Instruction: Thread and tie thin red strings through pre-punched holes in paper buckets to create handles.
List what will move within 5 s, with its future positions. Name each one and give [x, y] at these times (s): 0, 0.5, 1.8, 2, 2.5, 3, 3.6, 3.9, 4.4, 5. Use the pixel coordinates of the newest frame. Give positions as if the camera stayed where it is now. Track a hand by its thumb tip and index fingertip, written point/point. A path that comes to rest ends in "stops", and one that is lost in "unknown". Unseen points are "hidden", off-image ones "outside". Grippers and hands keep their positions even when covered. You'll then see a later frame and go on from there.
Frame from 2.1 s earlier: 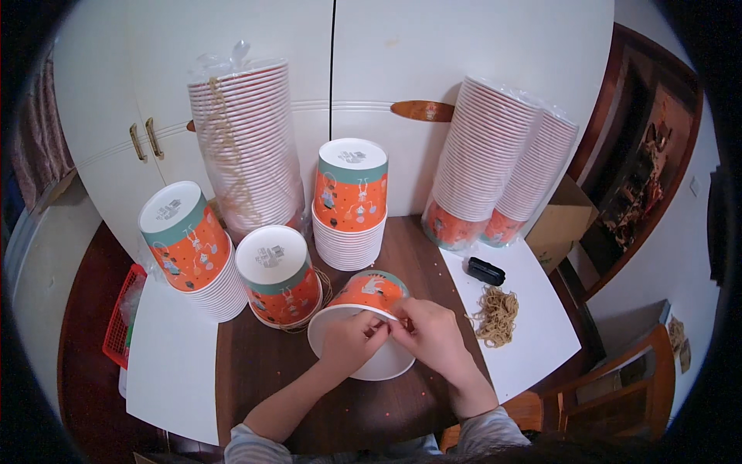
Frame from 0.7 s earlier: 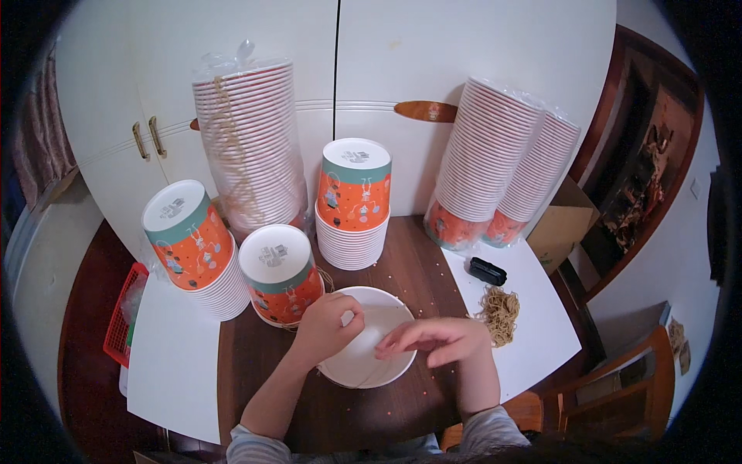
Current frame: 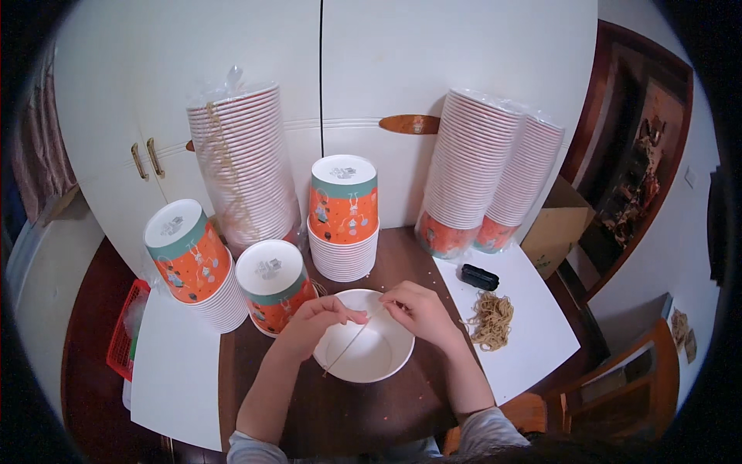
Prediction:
orange paper bucket with white interior: [364, 336] [348, 355] stops
left hand: [346, 317]/[348, 322] [365, 305]/[366, 305] [371, 314]/[371, 312] [376, 315]/[373, 312] [377, 314]/[372, 311] [381, 330]/[370, 326] [374, 327]/[372, 326] [368, 319]/[366, 315] [375, 321]/[371, 317] [376, 324]/[375, 319]
right hand: [390, 305]/[387, 299] [386, 318]/[383, 312] [399, 324]/[394, 319] [389, 338]/[387, 333] [384, 320]/[389, 307] stops

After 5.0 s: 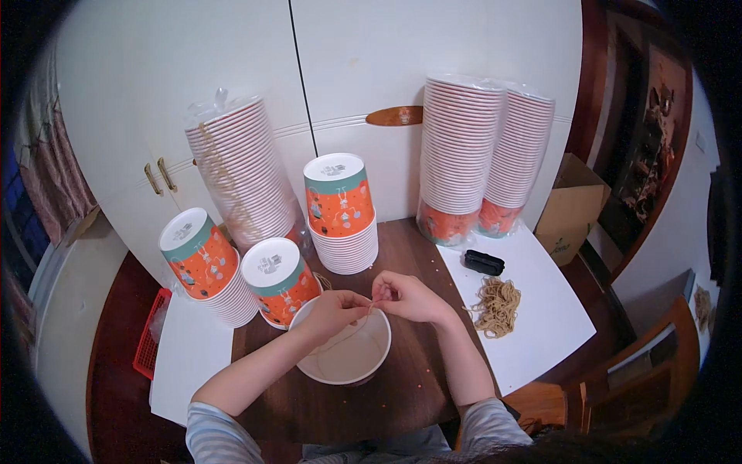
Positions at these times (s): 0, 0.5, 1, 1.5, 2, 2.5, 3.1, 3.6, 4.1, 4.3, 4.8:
thin tan string: [354, 332] [353, 337] [351, 340] [357, 331] [356, 332] [367, 316] [353, 324] [347, 329] stops
left hand: [369, 311]/[369, 307] [369, 310]/[373, 311] [366, 310]/[371, 310] [368, 306]/[373, 308] [369, 306]/[373, 308] [375, 321]/[374, 317] [366, 311]/[366, 311] [359, 306]/[357, 300] [351, 308]/[351, 302] [350, 307]/[351, 302] [354, 311]/[352, 310]
right hand: [377, 305]/[378, 296] [379, 307]/[379, 299] [379, 310]/[376, 303] [380, 315]/[382, 301] [380, 310]/[381, 303] [383, 308]/[383, 304] [380, 318]/[382, 314] [374, 316]/[374, 311] stops

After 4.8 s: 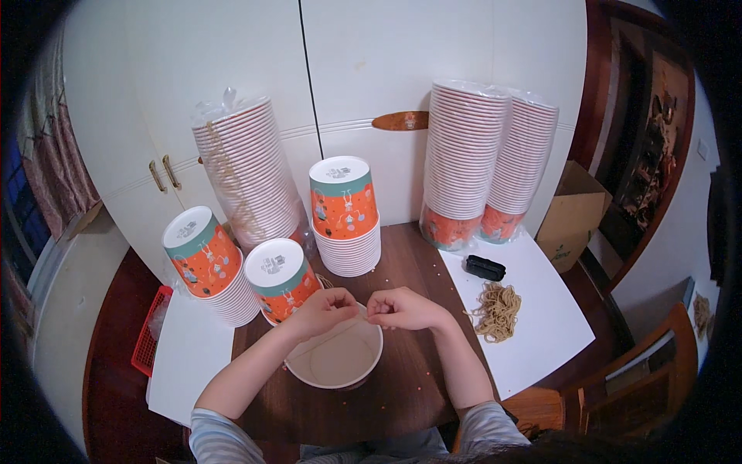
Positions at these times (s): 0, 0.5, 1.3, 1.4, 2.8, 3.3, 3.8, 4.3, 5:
orange paper bucket with white interior: [333, 346] [333, 347] [331, 345] [331, 345] [360, 331] [361, 330] [361, 331] stops
thin tan string: [344, 328] [343, 328] [339, 330] [339, 330] [371, 312] [375, 311] [377, 330] [388, 332] [348, 379]
left hand: [356, 313]/[354, 312] [353, 316]/[354, 315] [357, 312]/[356, 311] [356, 312]/[355, 309] [360, 310]/[352, 301] [371, 313]/[369, 315] [376, 340]/[369, 340] [371, 368]/[368, 369] [323, 386]/[320, 384]
right hand: [373, 322]/[372, 317] [369, 318]/[370, 312] [366, 319]/[367, 313] [366, 318]/[368, 313] [386, 306]/[388, 303] [381, 307]/[384, 306] [382, 325]/[392, 315] [404, 313]/[420, 304] [395, 365]/[406, 368]

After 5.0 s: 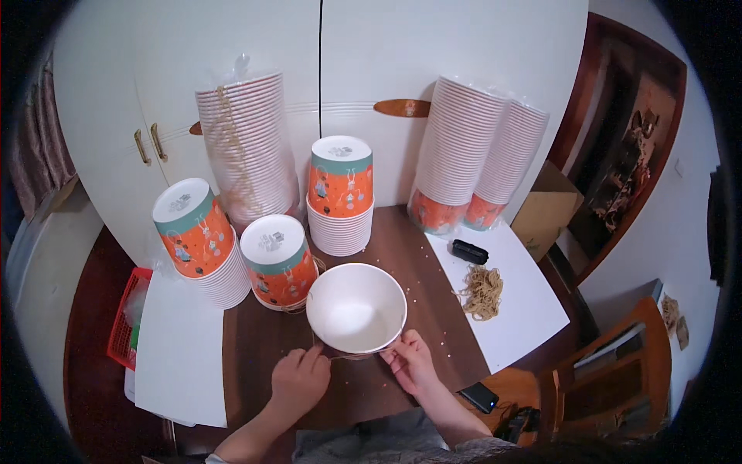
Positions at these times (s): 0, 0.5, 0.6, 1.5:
orange paper bucket with white interior: [356, 310] [339, 316] stops
thin tan string: [351, 357] [378, 358] [378, 359] [373, 371]
left hand: [327, 367]/[325, 364] [376, 380]/[370, 362] [378, 379]/[372, 361] [376, 378]/[372, 377]
right hand: [395, 342]/[406, 344] [384, 363]/[394, 358] [385, 364]/[395, 358] [379, 371]/[375, 370]

